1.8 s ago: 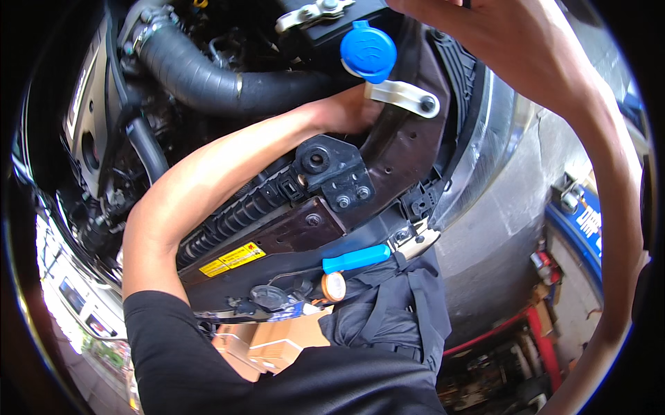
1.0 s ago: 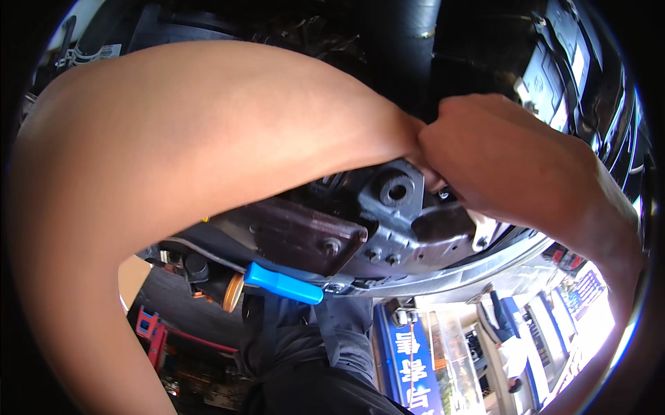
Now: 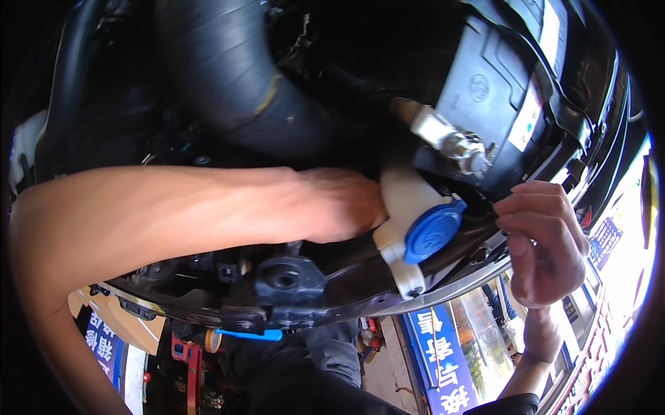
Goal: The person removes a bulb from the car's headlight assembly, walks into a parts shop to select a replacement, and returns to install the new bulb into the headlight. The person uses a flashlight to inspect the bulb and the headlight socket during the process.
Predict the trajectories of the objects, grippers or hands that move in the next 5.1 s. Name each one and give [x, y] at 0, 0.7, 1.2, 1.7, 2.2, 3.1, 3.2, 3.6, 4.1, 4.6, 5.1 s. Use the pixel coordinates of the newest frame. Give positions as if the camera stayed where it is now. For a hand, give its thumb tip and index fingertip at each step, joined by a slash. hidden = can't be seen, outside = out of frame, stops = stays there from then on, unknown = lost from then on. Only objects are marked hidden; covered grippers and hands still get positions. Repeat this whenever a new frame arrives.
right hand: [504, 228]/[508, 220] [551, 277]/[538, 257] [554, 273]/[535, 259] [548, 280]/[533, 261] [470, 256]/[473, 232] [466, 267]/[483, 251] [456, 269]/[482, 253] [454, 282]/[498, 253] [439, 301]/[505, 260] [458, 286]/[456, 283] [484, 275]/[508, 248]

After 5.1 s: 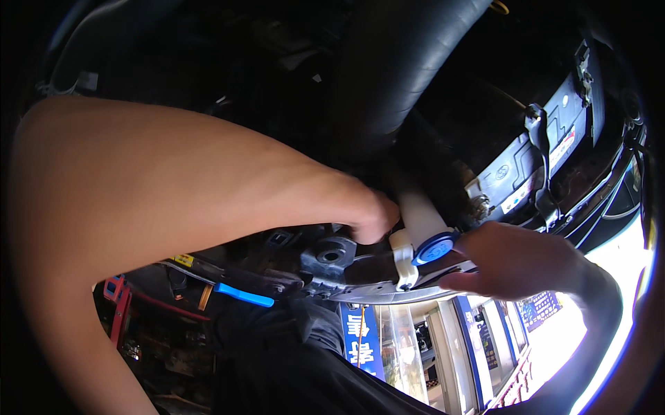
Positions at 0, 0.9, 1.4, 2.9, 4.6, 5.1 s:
left hand: [371, 234]/[366, 233] [375, 241]/[390, 234] [279, 259]/[331, 235] [150, 215]/[163, 203] [336, 233]/[328, 225] [363, 223]/[337, 216]
right hand: [457, 287]/[474, 275] [408, 238]/[415, 235] [367, 209]/[366, 205] [393, 228]/[393, 221] [385, 214]/[378, 205] [390, 199]/[382, 189]

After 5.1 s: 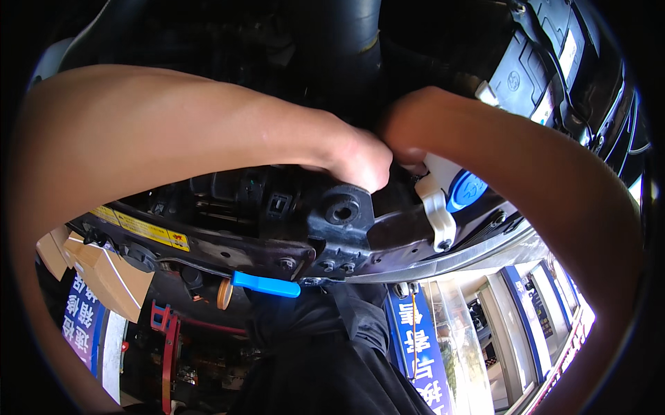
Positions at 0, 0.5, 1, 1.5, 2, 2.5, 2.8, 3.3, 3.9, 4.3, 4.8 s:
right hand: [409, 159]/[398, 152] [416, 163]/[404, 155] [415, 163]/[404, 158] [418, 173]/[407, 164] [428, 172]/[420, 163] [431, 175]/[424, 164] [433, 173]/[422, 159] [431, 169]/[422, 159] [433, 170]/[428, 165] [428, 171]/[426, 165] [436, 171]/[428, 161]

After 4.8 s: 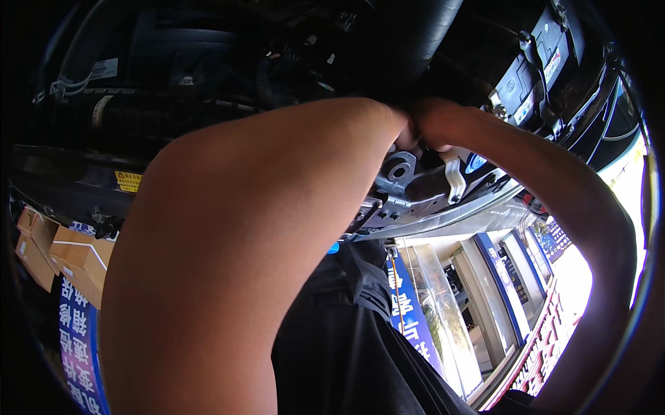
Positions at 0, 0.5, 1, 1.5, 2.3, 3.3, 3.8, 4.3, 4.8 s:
right hand: [433, 142]/[425, 133] [424, 149]/[421, 135] [426, 147]/[419, 135] [429, 147]/[423, 138] [430, 152]/[427, 142] [420, 151]/[413, 142] [421, 152]/[414, 144] [430, 148]/[425, 142] [421, 142]/[414, 130]

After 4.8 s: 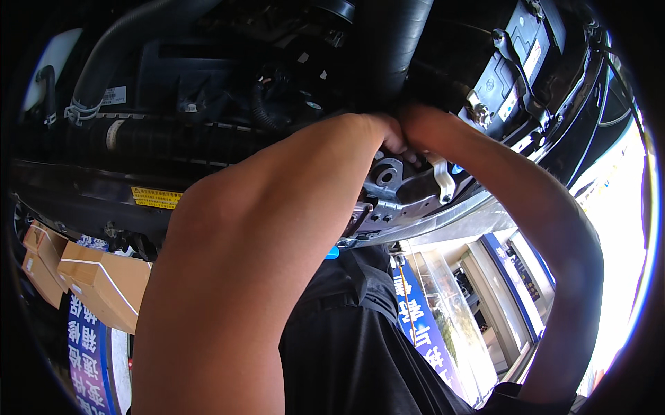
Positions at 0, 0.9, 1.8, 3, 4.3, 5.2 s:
left hand: [406, 162]/[401, 153] [407, 164]/[401, 153] [409, 165]/[403, 151] [408, 158]/[406, 156] [385, 122]/[385, 120] [327, 261]/[337, 250]
right hand: [414, 147]/[407, 137] [423, 155]/[416, 148] [418, 154]/[416, 144] [421, 150]/[415, 141] [394, 119]/[386, 111] [425, 120]/[420, 112]

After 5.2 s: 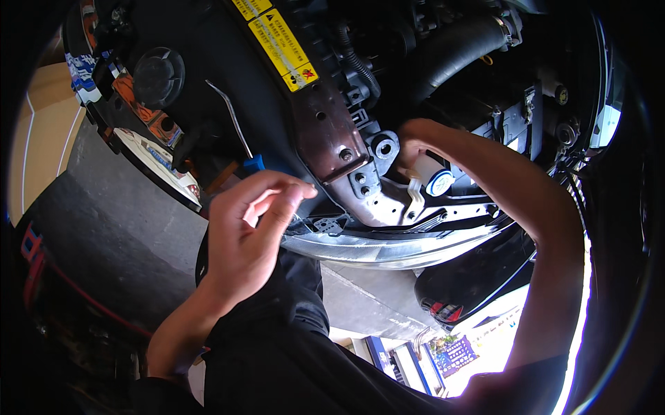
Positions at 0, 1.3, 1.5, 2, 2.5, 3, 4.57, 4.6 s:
small halogen headlight bulb: hidden [272, 357] [238, 414] outside outside outside [302, 135] [303, 135]
left hand: [297, 190]/[307, 192] [256, 343]/[256, 337] [227, 403]/[230, 399] outside unknown
right hand: [397, 171]/[393, 165] [291, 377]/[286, 358] outside outside outside outside [306, 146]/[315, 135] [309, 149]/[317, 137]

